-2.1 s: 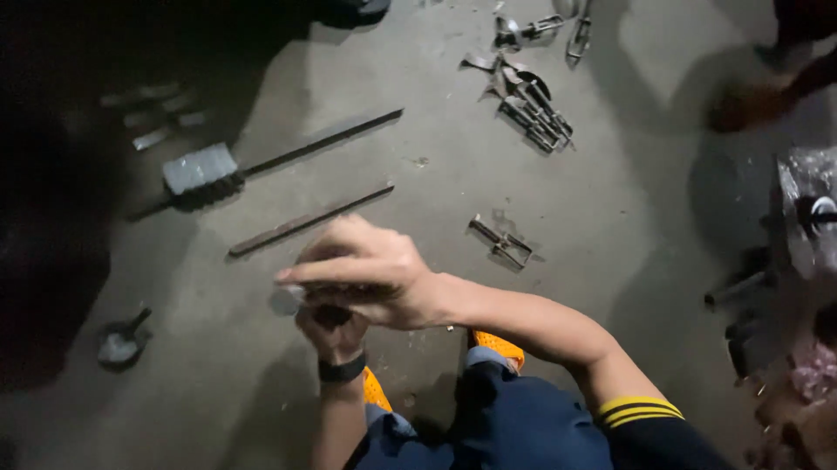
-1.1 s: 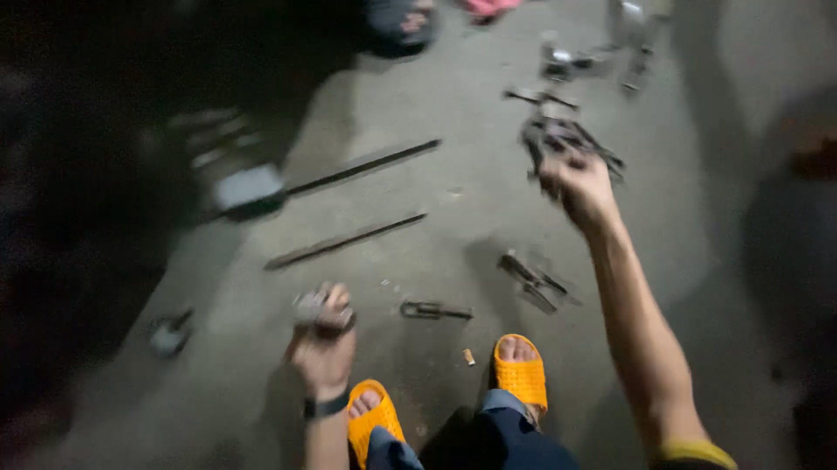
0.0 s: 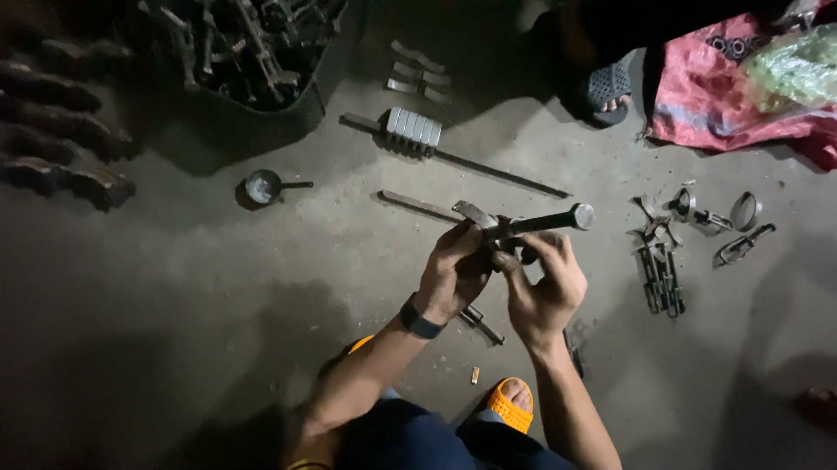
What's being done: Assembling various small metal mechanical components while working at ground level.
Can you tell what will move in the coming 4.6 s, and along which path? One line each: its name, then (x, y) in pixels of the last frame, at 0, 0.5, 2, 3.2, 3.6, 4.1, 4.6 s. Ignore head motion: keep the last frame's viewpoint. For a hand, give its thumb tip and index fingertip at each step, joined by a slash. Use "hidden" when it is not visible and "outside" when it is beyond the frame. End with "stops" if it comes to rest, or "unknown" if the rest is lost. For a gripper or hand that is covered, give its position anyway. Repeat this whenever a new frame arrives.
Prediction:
curved metal brake shoe: (481, 228) (492, 239) (486, 241) (473, 254) (486, 268) (475, 287) (483, 286)
screw clamp with long hex bolt: (534, 223) (523, 222) (529, 221) (515, 271) (524, 282) (501, 309) (507, 305)
left hand: (483, 227)/(489, 222) (487, 228)/(496, 221) (488, 233)/(495, 230) (499, 267)/(500, 254) (503, 281)/(506, 265) (458, 309)/(474, 285) (462, 299)/(487, 278)
right hand: (495, 247)/(517, 233) (497, 233)/(526, 205) (511, 210)/(525, 217) (533, 289)/(535, 300) (525, 302)/(523, 309) (487, 333)/(496, 352) (490, 328)/(488, 348)

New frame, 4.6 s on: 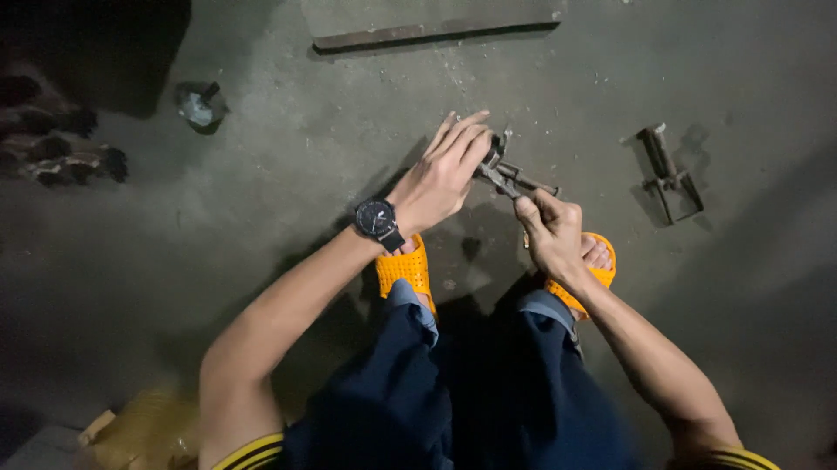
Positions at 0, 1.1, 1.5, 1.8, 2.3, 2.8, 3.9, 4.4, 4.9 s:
curved metal brake shoe: (492, 148) (481, 160) (487, 153) (492, 147) (502, 191) (497, 158) (518, 138) (450, 174) (458, 189)
screw clamp with long hex bolt: (507, 187) (451, 181) (441, 182) (432, 182) (421, 213) (460, 223) (530, 184) (397, 131) (402, 134)
screw clamp with wide frame: (670, 176) (673, 164) (697, 195) (695, 220) (708, 226) (680, 125) (633, 163) (636, 159) outside
left hand: (468, 174)/(491, 136) (458, 155)/(469, 150) unknown
right hand: (521, 198)/(525, 223) (686, 192)/(710, 175) (677, 221)/(694, 208) (696, 230)/(704, 219) (687, 180)/(655, 151) (679, 138)/(693, 132) (542, 213)/(541, 201) (650, 179)/(672, 160) (810, 247)/(822, 184)

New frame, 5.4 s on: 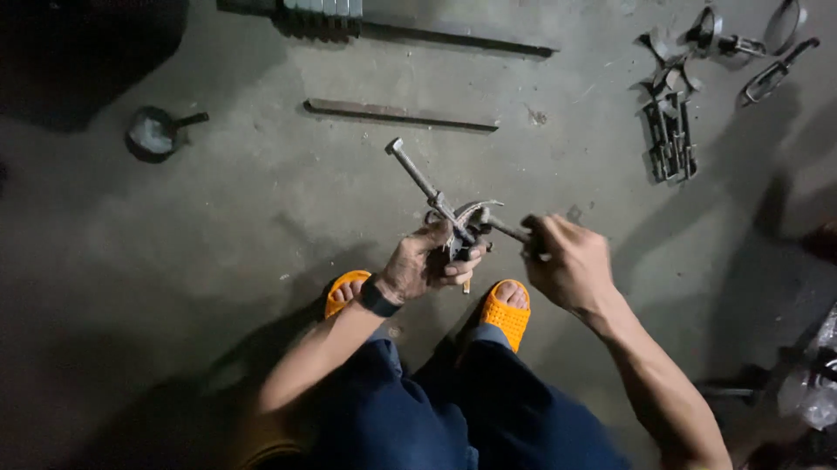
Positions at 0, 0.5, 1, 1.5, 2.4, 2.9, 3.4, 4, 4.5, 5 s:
curved metal brake shoe: (466, 226) (453, 231) (453, 236) (450, 241) (429, 215) (432, 217) (356, 252) (377, 244) (430, 257) (451, 282)
screw clamp with long hex bolt: (428, 191) (415, 195) (418, 202) (410, 207) (458, 245) (443, 249) (371, 278) (388, 272) (439, 287) (451, 303)
screw clamp with wide frame: (523, 236) (569, 247) (546, 263) (501, 255) (537, 233) stops
screw clamp with narrow loop frame: (475, 235) (475, 235) (475, 235) (475, 235) (475, 235) (475, 235) (461, 222) (445, 220) (535, 280) (478, 321)
left hand: (449, 222)/(481, 233) (439, 228)/(464, 239) (442, 233)/(460, 245) (434, 238)/(461, 250) (428, 240)/(427, 199) (415, 247)/(428, 213) (396, 275)/(362, 253) (402, 266)/(380, 246) (408, 276)/(440, 257) (434, 301)/(449, 285)
right hand: (545, 239)/(540, 223) (557, 241)/(549, 229) (546, 261)/(551, 239) (518, 271)/(516, 241) (524, 243)/(540, 214) (458, 267)/(458, 276) (479, 238)/(487, 221) (461, 236)/(463, 218) (503, 310)/(471, 282) (474, 359)/(477, 345)

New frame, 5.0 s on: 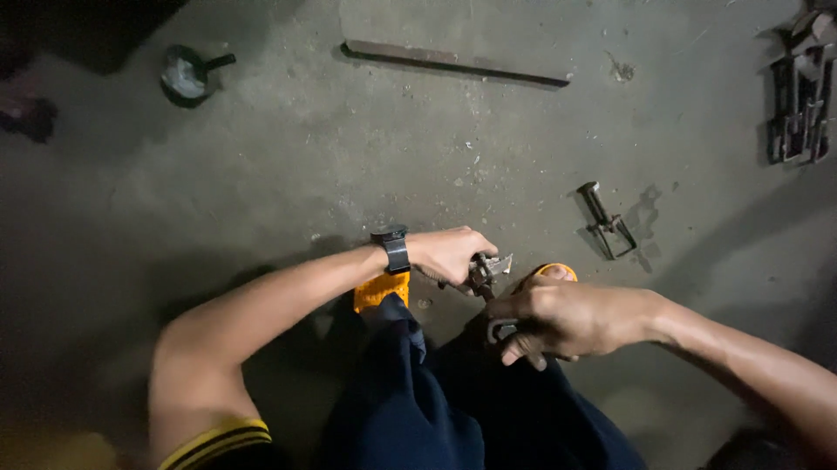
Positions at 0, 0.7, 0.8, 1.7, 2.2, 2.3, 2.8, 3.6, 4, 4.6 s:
curved metal brake shoe: (489, 266) (511, 232) (514, 229) (469, 158) (482, 149) (483, 163) (451, 177) (398, 177) (466, 223) (474, 236)
screw clamp with long hex bolt: (487, 290) (529, 274) (535, 270) (492, 210) (501, 186) (505, 203) (471, 207) (366, 184) (442, 223) (449, 236)
screw clamp with wide frame: (605, 221) (605, 221) (605, 221) (605, 221) (605, 221) (605, 221) (605, 221) (613, 234) (657, 268) (701, 317)
screw clamp with narrow loop frame: (513, 329) (565, 316) (569, 315) (619, 243) (524, 222) (519, 268) (495, 269) (514, 192) stops
left hand: (468, 286)/(487, 270) (511, 255)/(503, 237) (518, 252)/(508, 234) (450, 197)/(464, 149) (427, 222)/(423, 205) (429, 227)/(420, 224) (476, 233)/(478, 235) (366, 193)/(351, 191) (410, 202)/(411, 215) (422, 221)/(421, 226)
right hand: (503, 369)/(509, 351) (550, 337)/(544, 309) (552, 335)/(552, 306) (575, 258)/(580, 225) (521, 216)/(519, 251) (525, 224)/(525, 262) (482, 238)/(484, 255) (595, 240)/(597, 242) (633, 240)/(603, 222) (617, 248)/(615, 223)

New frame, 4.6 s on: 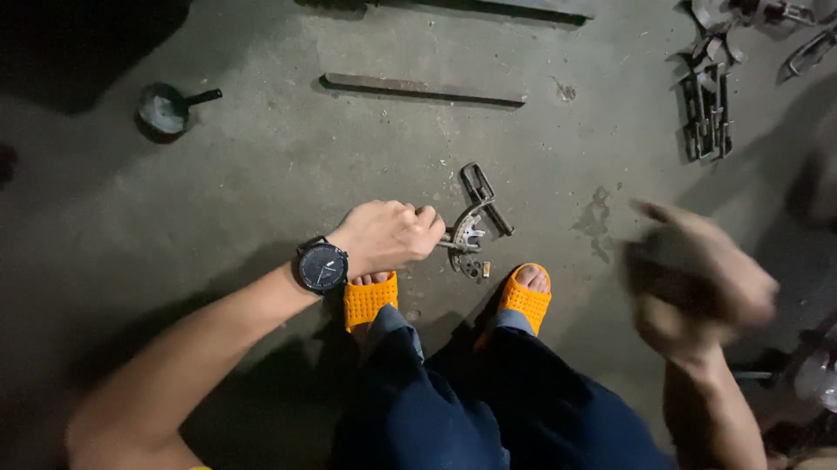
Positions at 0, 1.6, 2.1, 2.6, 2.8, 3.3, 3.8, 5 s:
screw clamp with wide frame: (670, 274) (589, 244) stops
dark screw clamp with hex bolt: hidden hidden (763, 110) (761, 130) (720, 104) (790, 151) (531, 168) (331, 190)
dark curved brake shoe: hidden hidden hidden (216, 162) (349, 194) (550, 195) (476, 195) (313, 229)
left hand: (419, 230)/(418, 235) outside unknown

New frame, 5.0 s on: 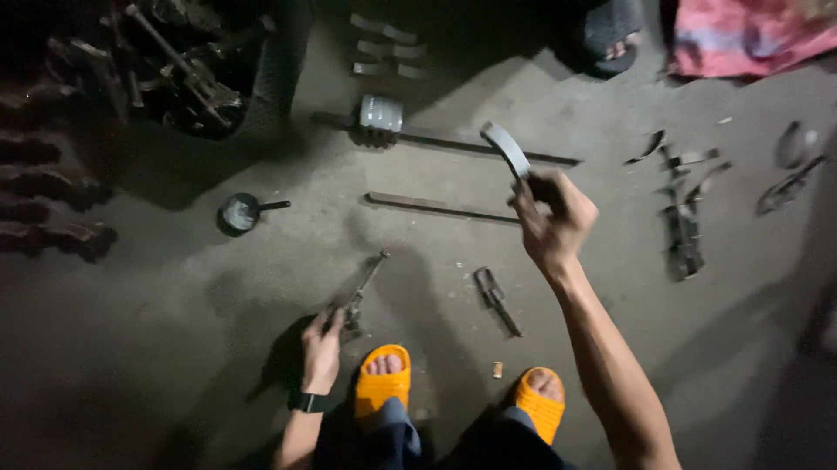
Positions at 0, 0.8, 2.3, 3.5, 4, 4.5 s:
dark screw clamp with hex bolt: (365, 287) (591, 244) (494, 276) (353, 289) (518, 304) (576, 397)
dark curved brake shoe: (343, 320) (518, 262) (475, 256) (372, 277) (469, 277) (493, 312)
curved silver metal strip: (507, 150) (575, 294) (478, 263) (373, 283) (467, 267) hidden
curved shiny metal strip: hidden hidden hidden (480, 89) (517, 305) (505, 312)
left hand: (340, 314)/(330, 309) (538, 286)/(526, 218) (478, 239)/(485, 233) (371, 282)/(379, 277) (478, 288)/(484, 255) (499, 325)/(505, 292)
right hand: (521, 179)/(526, 185) (582, 319)/(587, 322) (485, 266)/(497, 245) (458, 86)/(453, 82) (526, 326)/(546, 326) (516, 337)/(529, 336)

